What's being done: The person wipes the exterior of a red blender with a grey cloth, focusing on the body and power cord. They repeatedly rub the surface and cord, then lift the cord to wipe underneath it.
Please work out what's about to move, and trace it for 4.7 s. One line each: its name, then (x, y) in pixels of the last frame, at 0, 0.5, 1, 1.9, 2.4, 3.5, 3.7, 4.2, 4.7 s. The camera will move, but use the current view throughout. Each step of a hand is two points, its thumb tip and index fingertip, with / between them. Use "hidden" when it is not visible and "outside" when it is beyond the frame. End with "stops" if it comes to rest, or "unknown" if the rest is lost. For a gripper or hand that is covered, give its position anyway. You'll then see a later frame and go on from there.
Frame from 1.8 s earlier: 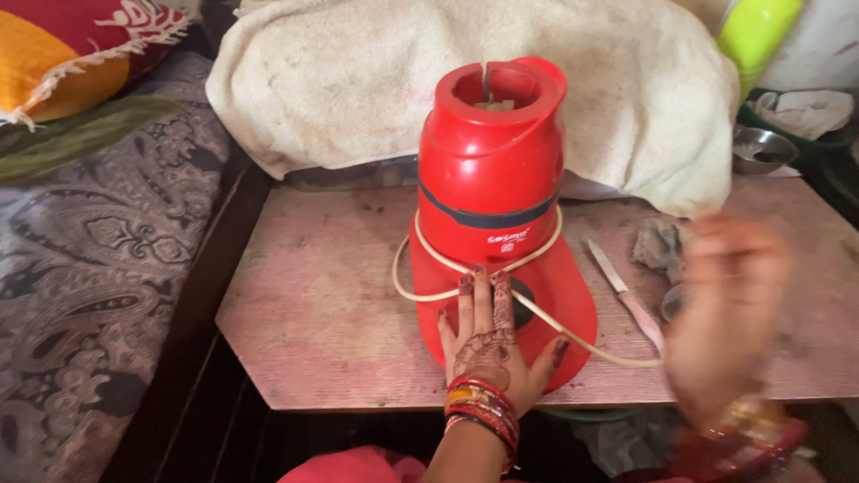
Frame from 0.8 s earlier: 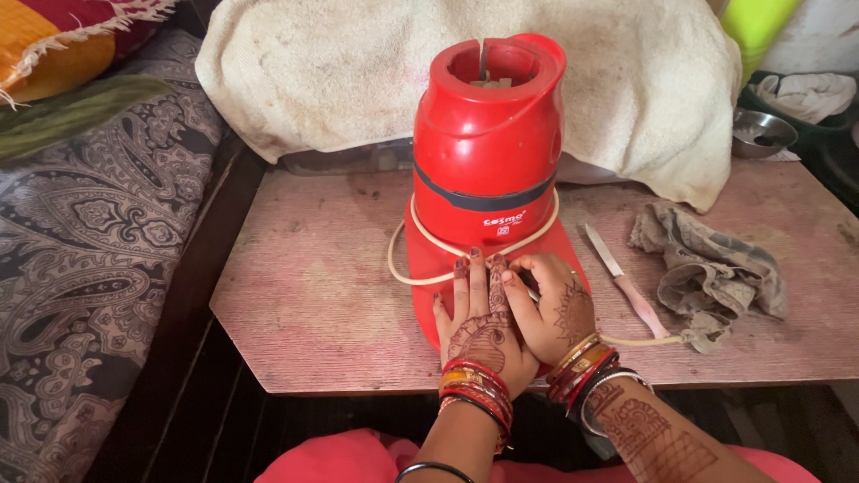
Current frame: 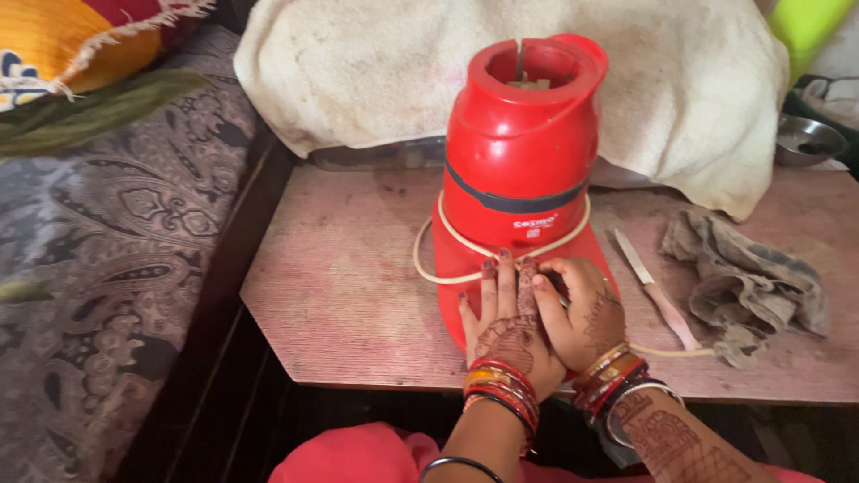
left hand: (554, 326)/(521, 257) (547, 335)/(524, 263) (541, 340)/(515, 272) (543, 348)/(515, 273) (542, 359)/(516, 276) (534, 353)/(515, 281) (513, 311)/(501, 268) (509, 281)/(500, 272) (503, 260)/(500, 262)
right hand: (539, 282)/(544, 270) (543, 285)/(546, 270) (531, 288)/(537, 274) (534, 292)/(539, 276) (535, 296)/(540, 278) (534, 296)/(542, 277) (525, 298)/(543, 278) (527, 297)/(542, 294) (550, 320)/(562, 305)

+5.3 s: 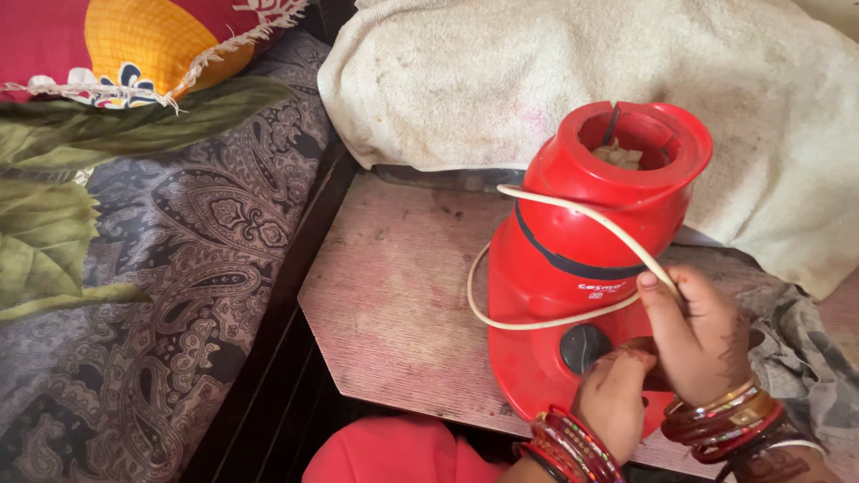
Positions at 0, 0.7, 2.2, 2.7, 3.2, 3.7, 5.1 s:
cream power cord with plug: (597, 219) (674, 120) (774, 210) (739, 299) (654, 298) (657, 238) (678, 203)
grey cloth: (799, 356) (799, 356) (799, 356) (799, 356) (799, 356) (799, 356) (725, 385)
left hand: (639, 367)/(653, 361) (656, 326)/(651, 339) (643, 374)/(604, 390) (500, 305)/(499, 333) (506, 309)/(532, 327) (519, 353)/(533, 351) (540, 328)/(559, 328)
right hand: (646, 282)/(652, 285) (717, 193)/(686, 209) (808, 239)/(814, 260) (833, 305)/(827, 297) (725, 308)/(741, 283) (718, 253)/(704, 245) (727, 325)/(759, 318)

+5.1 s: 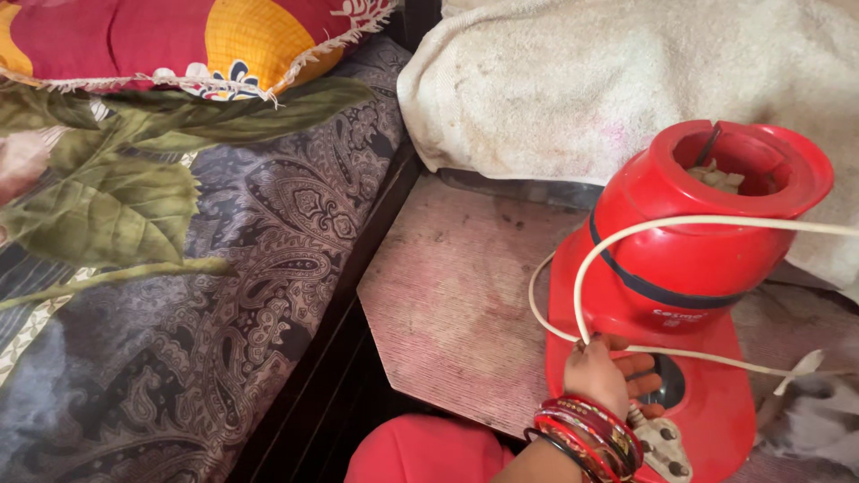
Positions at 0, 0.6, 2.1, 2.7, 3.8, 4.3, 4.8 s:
cream power cord with plug: (765, 223) (806, 180) outside outside (825, 167) (851, 181) (854, 179)
grey cloth: (821, 423) (775, 262) outside hidden hidden hidden hidden
left hand: (598, 342)/(618, 344) (639, 311)/(656, 317) (808, 369)/(784, 355) (694, 291)/(705, 297) (714, 267)/(689, 257) (622, 226)/(734, 254) (625, 208)/(732, 236)
right hand: (815, 361)/(856, 358) (736, 329)/(745, 288) (845, 253)/(807, 277) outside outside (757, 323)/(753, 298) (730, 309)/(746, 291)

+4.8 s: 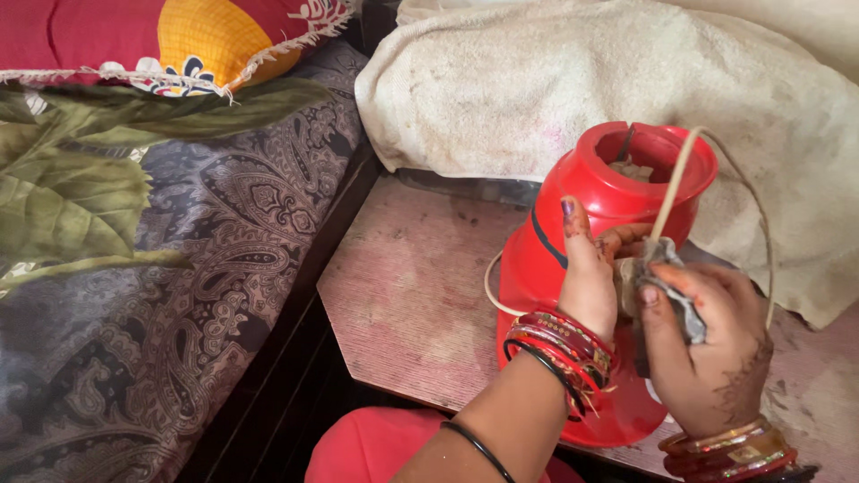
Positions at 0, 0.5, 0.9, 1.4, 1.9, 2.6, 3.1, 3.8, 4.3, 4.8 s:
cream power cord with plug: (746, 182) (757, 188) (758, 191) (760, 198) (760, 195) (764, 196) stops
grey cloth: (668, 293) (669, 296) (650, 285) (640, 291) (621, 288) (634, 290) (643, 304) (645, 298) (638, 302) (629, 301)
left hand: (567, 206)/(656, 233) (617, 253)/(643, 256) (606, 241)/(633, 243) (589, 235)/(623, 244) (578, 236)/(606, 244) (593, 250)/(622, 253) (598, 251)/(623, 248) (592, 248)/(620, 248) (591, 250)/(619, 253) (593, 255)/(616, 261)
right hand: (651, 292)/(663, 276) (653, 289)/(659, 277) (634, 293)/(640, 278) (619, 303)/(622, 284) (602, 298)/(604, 279) (614, 301)/(614, 281) (617, 315)/(619, 291) (625, 292)/(629, 279) (614, 299)/(617, 280) (608, 304)/(612, 285)

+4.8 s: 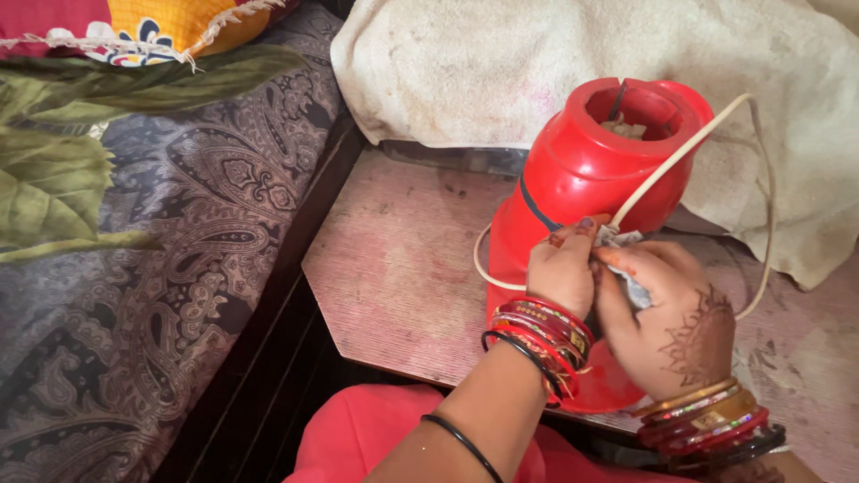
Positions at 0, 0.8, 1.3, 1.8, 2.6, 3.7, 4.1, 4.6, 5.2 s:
grey cloth: (624, 268) (654, 252) (650, 251) (655, 271) (636, 264) (625, 261) (637, 251) (662, 259) (657, 266)
right hand: (602, 272)/(606, 253) (621, 232)/(622, 218) (622, 237)/(623, 223) (626, 261)/(631, 253) (613, 262)/(619, 244) (602, 262)/(605, 243) (612, 237)/(613, 223) (626, 244)/(629, 231) (628, 254)/(630, 239)

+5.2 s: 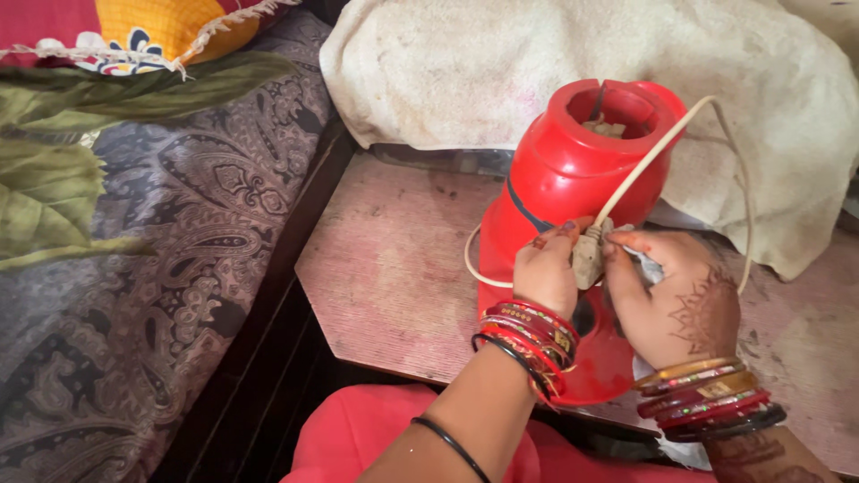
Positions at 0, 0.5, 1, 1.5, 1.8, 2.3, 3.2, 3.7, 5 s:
cream power cord with plug: (741, 161) (748, 158) (756, 161) (757, 158) (753, 160) (755, 161) (770, 167) (767, 164) (772, 172)
grey cloth: (642, 263) (634, 261) (618, 247) (609, 248) (604, 249) (600, 259) (614, 259) (608, 260) (621, 258)
left hand: (568, 225)/(593, 220) (565, 225)/(591, 223) (556, 221)/(579, 227) (553, 221)/(575, 228) (552, 217)/(575, 228) (555, 218)/(581, 216) (558, 225)/(582, 227) (554, 226)/(582, 224) (547, 228)/(576, 221)
right hand: (614, 252)/(615, 237) (605, 252)/(607, 237) (597, 244)/(600, 230) (587, 250)/(590, 233) (586, 252)/(588, 235) (580, 264)/(581, 244) (594, 265)/(595, 245) (589, 267)/(591, 246) (602, 259)/(604, 244)

